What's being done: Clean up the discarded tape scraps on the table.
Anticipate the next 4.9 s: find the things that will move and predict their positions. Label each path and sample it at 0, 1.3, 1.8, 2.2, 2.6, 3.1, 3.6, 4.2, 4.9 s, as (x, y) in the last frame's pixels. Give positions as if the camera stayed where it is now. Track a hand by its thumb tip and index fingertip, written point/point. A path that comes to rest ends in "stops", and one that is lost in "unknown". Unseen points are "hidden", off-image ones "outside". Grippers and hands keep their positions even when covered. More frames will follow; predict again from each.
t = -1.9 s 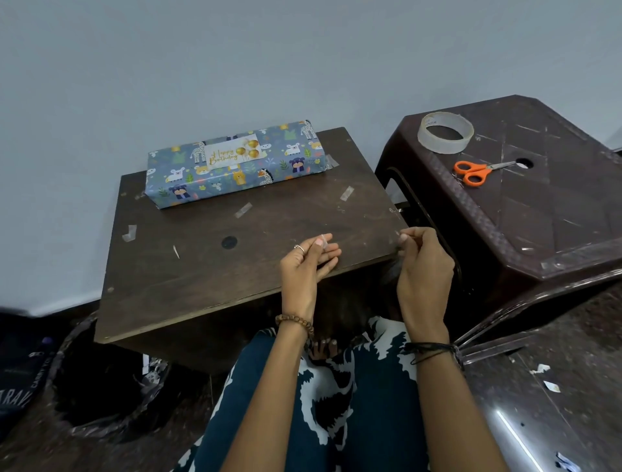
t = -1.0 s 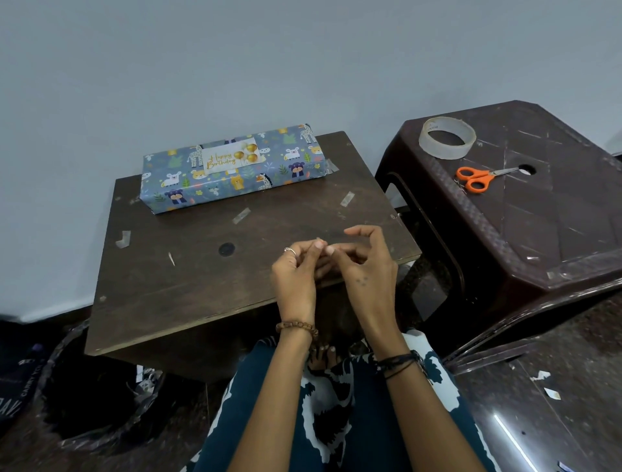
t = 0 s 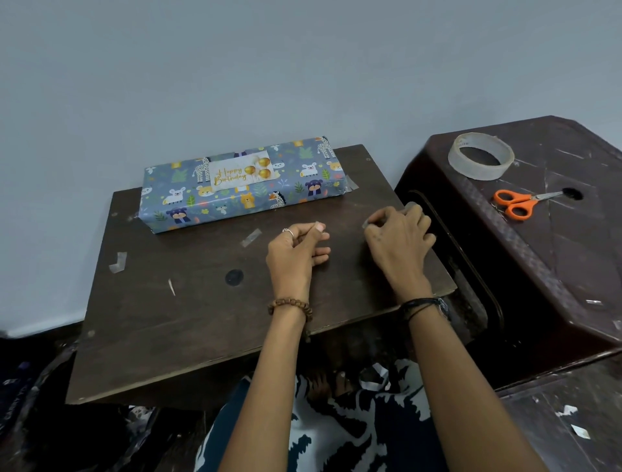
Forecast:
left hand: (318, 224)/(321, 225) (265, 215)/(266, 216) (206, 222)/(203, 222) (169, 225)/(176, 218) (183, 221)/(190, 216) (192, 220)/(199, 216) (200, 218)/(206, 214) (219, 224)/(218, 218) (223, 238)/(222, 223)
right hand: (371, 223)/(372, 221) (282, 234)/(259, 220) (228, 245)/(197, 229) (268, 232)/(258, 216) (270, 234)/(256, 229) (265, 239)/(258, 228) (264, 238)/(251, 235) (259, 228)/(263, 229) (265, 225)/(266, 219)

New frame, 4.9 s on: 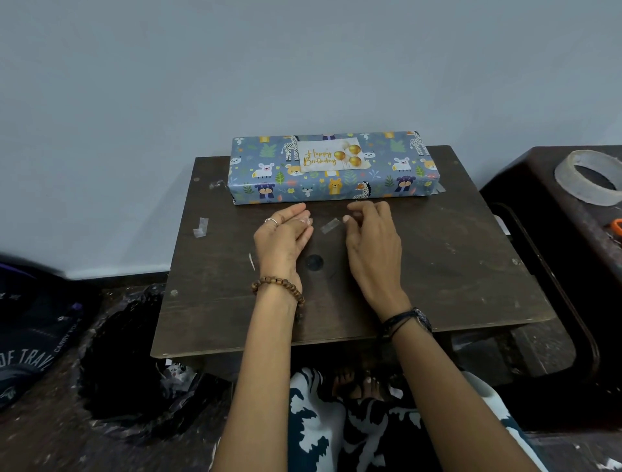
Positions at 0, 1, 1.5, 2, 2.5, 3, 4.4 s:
clear tape scrap: (329, 226) (319, 214) (253, 232) (254, 247) (262, 222) (287, 203) hidden
folded clear tape scrap: (200, 228) (200, 228) (201, 227) (203, 225) (205, 209) (285, 200) (404, 211)
left hand: (307, 221)/(307, 206) (317, 216)/(307, 195) (216, 235)/(229, 197) (199, 227)/(190, 218) (201, 205)/(205, 213) (278, 200)/(281, 186) (265, 200)/(215, 183)
right hand: (350, 215)/(351, 209) (327, 213)/(315, 207) (257, 226)/(259, 239) (245, 264)/(260, 256) (267, 224)/(265, 233) (294, 204)/(283, 203) (404, 198)/(448, 172)

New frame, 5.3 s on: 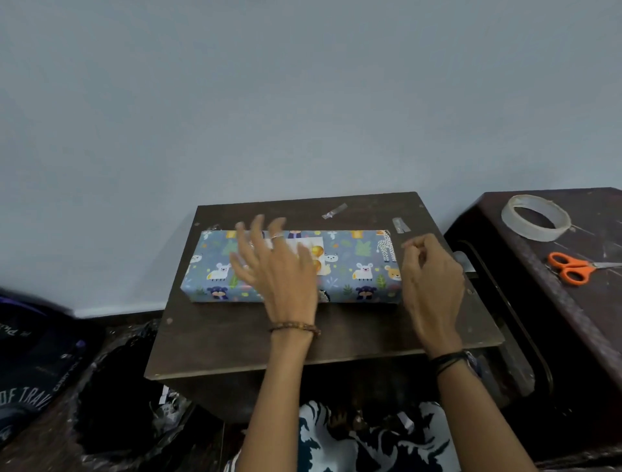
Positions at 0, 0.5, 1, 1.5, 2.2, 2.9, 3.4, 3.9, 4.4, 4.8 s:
blue gift-wrapped box: (294, 266) (289, 263) (289, 263) (289, 263) (289, 263) (289, 263) (289, 263) (289, 263) (298, 264) (340, 237)
folded clear tape scrap: hidden hidden (396, 218) (336, 206) (298, 213) (300, 215) (298, 209) (291, 217) (257, 221) (262, 233)
clear tape scrap: (334, 211) (334, 211) (334, 211) (334, 211) (334, 211) (318, 207) (305, 204) (293, 209) (258, 212) hidden
left hand: (299, 246)/(284, 222) (370, 228)/(369, 220) (353, 217)/(356, 205) (336, 203)/(336, 196) (291, 207)/(293, 205) (293, 209)/(294, 205) (293, 202)/(301, 206) (285, 214)/(285, 209) (249, 217)/(251, 210) (253, 230)/(255, 224)
right hand: (418, 246)/(407, 253) (396, 216)/(398, 212) (408, 209)/(404, 211) (338, 194)/(334, 196) (323, 209)/(336, 217) (353, 195)/(354, 199) (302, 207)/(297, 206) (300, 240)/(303, 207) (289, 288)/(293, 255) (324, 249)/(333, 225)

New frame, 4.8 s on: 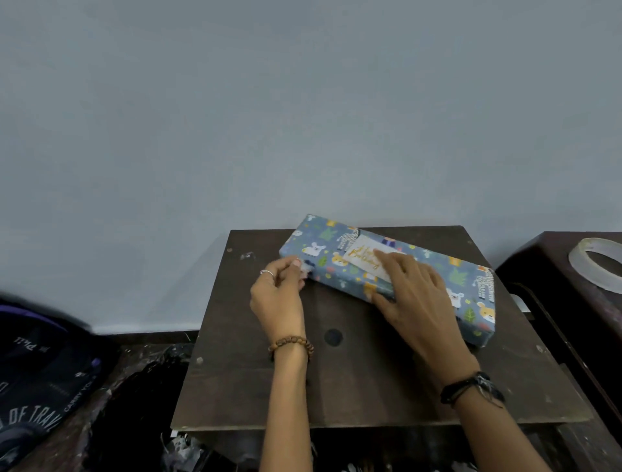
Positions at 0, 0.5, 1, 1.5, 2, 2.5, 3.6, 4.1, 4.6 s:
folded clear tape scrap: (304, 267) (258, 272) (239, 268) (248, 274) (265, 277) (240, 283) (121, 409) hidden hidden
clear tape scrap: (247, 256) (247, 256) (245, 258) (247, 270) hidden hidden hidden hidden hidden
left hand: (293, 262)/(298, 258) (247, 269)/(247, 263) (230, 268)/(226, 263) (248, 274)/(241, 268) (254, 269)/(259, 267) (241, 286)/(222, 270) (86, 446)/(82, 443) (98, 445)/(97, 437) (135, 362)/(123, 359)
right hand: (370, 288)/(379, 261) (284, 285)/(278, 267) (255, 250)/(248, 250) (248, 263)/(252, 250) (266, 268)/(265, 264) (231, 272)/(235, 273) (130, 386)/(114, 388) (125, 394)/(114, 404) (145, 349)/(129, 349)

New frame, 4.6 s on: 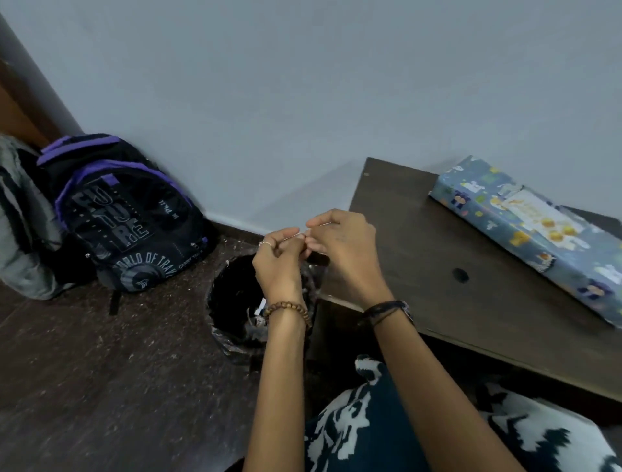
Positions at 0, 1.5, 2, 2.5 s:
blue gift-wrapped box: (535, 232) (523, 252) (520, 251) (515, 251)
left hand: (301, 238)/(298, 232) (441, 238)/(400, 207) (506, 258)/(487, 231) (497, 253)/(488, 225)
right hand: (315, 230)/(306, 226) (563, 265)/(593, 257) (531, 261)/(523, 255) (527, 257)/(516, 245)

